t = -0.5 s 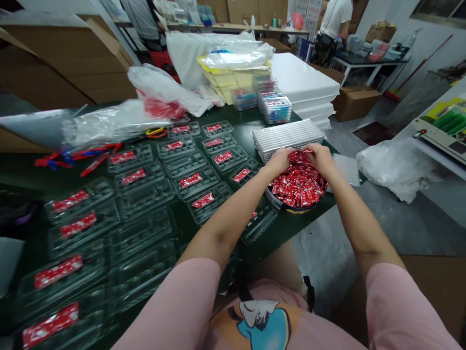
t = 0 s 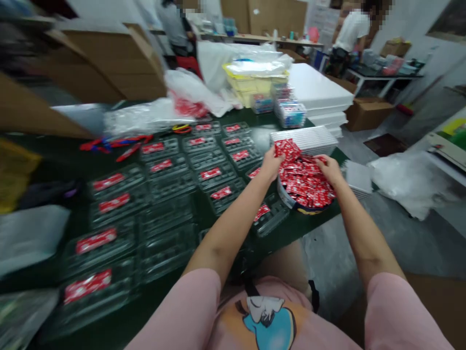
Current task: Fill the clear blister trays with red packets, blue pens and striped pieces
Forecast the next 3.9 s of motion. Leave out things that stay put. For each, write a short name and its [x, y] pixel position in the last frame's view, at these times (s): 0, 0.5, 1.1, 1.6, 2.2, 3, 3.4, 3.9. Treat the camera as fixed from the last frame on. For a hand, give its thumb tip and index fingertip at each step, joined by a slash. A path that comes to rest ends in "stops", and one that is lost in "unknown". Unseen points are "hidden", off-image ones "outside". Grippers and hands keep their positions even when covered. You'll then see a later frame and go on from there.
bunch of red packets: [287, 152] [252, 175] [183, 229] [150, 241] [157, 234] [135, 256] [115, 276] [119, 274]
red packet: hidden [306, 149] [199, 208] [203, 152] [202, 160] [207, 161] stops
red packet: hidden hidden hidden hidden hidden [165, 205] [172, 187] [168, 189]
left hand: [289, 156]/[287, 146] [251, 178]/[245, 171] [180, 231]/[177, 224] [143, 246]/[139, 238] [151, 237]/[144, 232] [129, 260]/[121, 256] [107, 283]/[97, 277] [111, 281]/[99, 276]
right hand: [318, 160]/[315, 159] [293, 146]/[299, 149] [191, 214]/[195, 212] [205, 154]/[202, 152] [205, 158]/[204, 160] [163, 200]/[167, 200] [175, 180]/[176, 181] [173, 183]/[173, 182]

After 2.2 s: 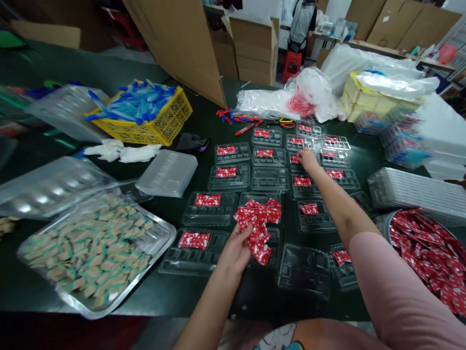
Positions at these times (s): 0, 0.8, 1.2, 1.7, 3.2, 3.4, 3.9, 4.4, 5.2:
bunch of red packets: [258, 224] [236, 235] [218, 245] [223, 245] [212, 254] [220, 252] [191, 258] [207, 281] [257, 249]
red packet: hidden [268, 195] [267, 174] stops
red packet: hidden hidden hidden hidden hidden hidden [254, 216] [248, 240] [249, 236]
left hand: [254, 226]/[247, 214] [232, 237]/[226, 227] [214, 249]/[207, 237] [217, 250]/[209, 238] [211, 255]/[203, 244] [221, 252]/[215, 243] [191, 258]/[180, 244] [209, 282]/[200, 268] [260, 250]/[254, 230]
right hand: [299, 157]/[297, 159] [271, 192]/[271, 191] [273, 170]/[272, 171] [269, 171]/[269, 170] [251, 202]/[250, 201] [231, 230]/[228, 226] [262, 219]/[263, 215] [255, 238]/[254, 236] [321, 255]/[321, 247]

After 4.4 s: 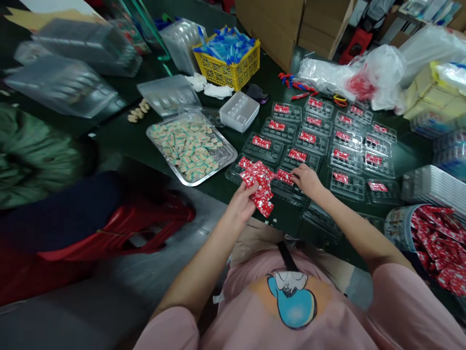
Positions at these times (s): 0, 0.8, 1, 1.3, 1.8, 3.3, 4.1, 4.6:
bunch of red packets: [258, 184] [295, 180] [298, 179] [310, 183] [344, 197] outside hidden hidden
red packet: hidden [336, 200] [329, 204] [322, 203] hidden hidden hidden [322, 210]
left hand: [261, 184]/[255, 175] [299, 179]/[296, 167] [301, 179]/[299, 165] [313, 181]/[310, 168] [347, 196]/[344, 189] outside [461, 238]/[457, 226] [382, 188]/[388, 171]
right hand: [291, 177]/[289, 176] [343, 203]/[344, 199] [335, 209]/[334, 200] [326, 207]/[325, 200] [353, 207]/[354, 196] outside outside unknown

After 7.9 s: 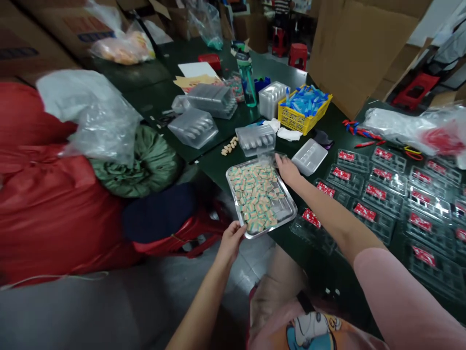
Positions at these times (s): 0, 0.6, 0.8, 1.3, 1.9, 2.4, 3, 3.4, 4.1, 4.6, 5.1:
large bunch of blue pens: hidden hidden hidden hidden [294, 98] [299, 101] [300, 98] [298, 79] [307, 75] [319, 85] [318, 133]
small bunch of blue pens: hidden hidden hidden hidden [300, 100] [305, 103] [316, 100] [333, 105] [351, 153] [348, 158] [347, 167]
left hand: [247, 226]/[243, 230] [231, 194]/[227, 189] [256, 142]/[254, 134] [279, 106]/[280, 97] [297, 112]/[297, 96] [306, 104]/[302, 99] [298, 101]/[299, 99] [299, 92]/[296, 89] [303, 91]/[300, 84] [322, 103]/[313, 101] [325, 147]/[319, 142]
right hand: [281, 166]/[275, 156] [278, 156]/[273, 152] [298, 126]/[296, 121] [295, 107]/[308, 95] [296, 109]/[307, 98] [298, 98]/[304, 96] [311, 99]/[315, 97] [330, 99]/[328, 100] [355, 160]/[351, 156] [350, 164]/[345, 158] [348, 176]/[346, 172]

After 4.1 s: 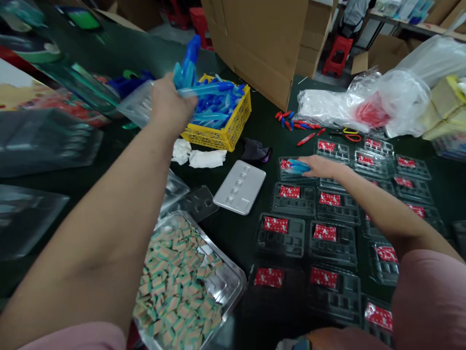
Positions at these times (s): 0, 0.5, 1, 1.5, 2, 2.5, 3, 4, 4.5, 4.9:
large bunch of blue pens: [188, 74] [189, 105] [221, 200] [209, 247] [189, 269] [175, 318] outside outside [322, 344] [309, 318]
small bunch of blue pens: [297, 166] [296, 170] [297, 189] [290, 196] [287, 211] [279, 235] [277, 290] [342, 297] [325, 298] hidden
blue pen: hidden hidden hidden [291, 196] [290, 207] [298, 206] stops
blue pen: hidden hidden hidden hidden hidden [281, 239] [290, 245] stops
blue pen: hidden hidden hidden hidden hidden hidden hidden hidden [322, 294] [333, 298]
left hand: [195, 101]/[186, 89] [213, 135]/[198, 133] [243, 218]/[234, 205] [231, 268]/[226, 252] [214, 291]/[213, 270] [205, 340]/[202, 310] outside/[202, 340] outside outside/[323, 329] [334, 349]/[314, 309]
right hand: [304, 175]/[298, 170] [300, 178]/[293, 171] [301, 200]/[298, 195] [295, 207]/[290, 198] [289, 225]/[288, 215] [283, 247]/[280, 236] [284, 305]/[281, 293] [346, 310]/[341, 299] [331, 304]/[330, 298] [347, 259]/[338, 244]

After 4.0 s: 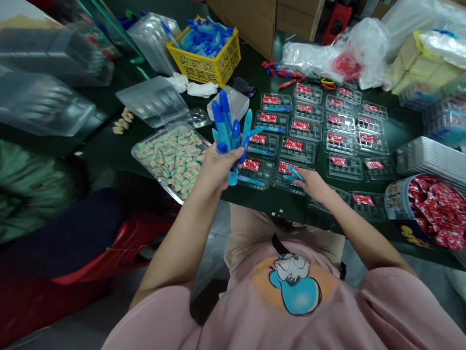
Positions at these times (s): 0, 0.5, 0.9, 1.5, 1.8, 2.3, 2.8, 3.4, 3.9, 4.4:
large bunch of blue pens: [231, 130] [255, 128] [251, 126] [251, 128] [272, 141] [278, 146] [263, 144] [247, 156] [217, 161] [231, 147]
small bunch of blue pens: [293, 175] [283, 180] hidden hidden hidden hidden hidden hidden hidden hidden
blue pen: [261, 152] [261, 152] [261, 152] [261, 152] [261, 152] [261, 152] [261, 152] [261, 152] [246, 147] [249, 137]
blue pen: hidden hidden hidden hidden hidden [297, 143] [308, 115] [297, 131] [301, 133] [301, 133]
few blue pens: hidden hidden hidden hidden hidden [308, 143] [308, 115] [296, 130] [248, 147] [292, 109]
left hand: [247, 150]/[242, 140] [270, 145]/[262, 140] [265, 144]/[259, 137] [264, 146]/[260, 138] [285, 154]/[282, 145] [292, 156]/[288, 151] [277, 151]/[274, 148] [260, 164]/[257, 164] [233, 166]/[230, 161] [246, 152]/[242, 149]
right hand: [295, 181]/[293, 177] [287, 182]/[287, 180] [302, 157]/[297, 151] [299, 188]/[299, 189] [305, 158]/[300, 156] [298, 139]/[290, 138] [306, 122]/[304, 121] [300, 133]/[297, 130] [251, 157]/[252, 149] [293, 116]/[291, 113]

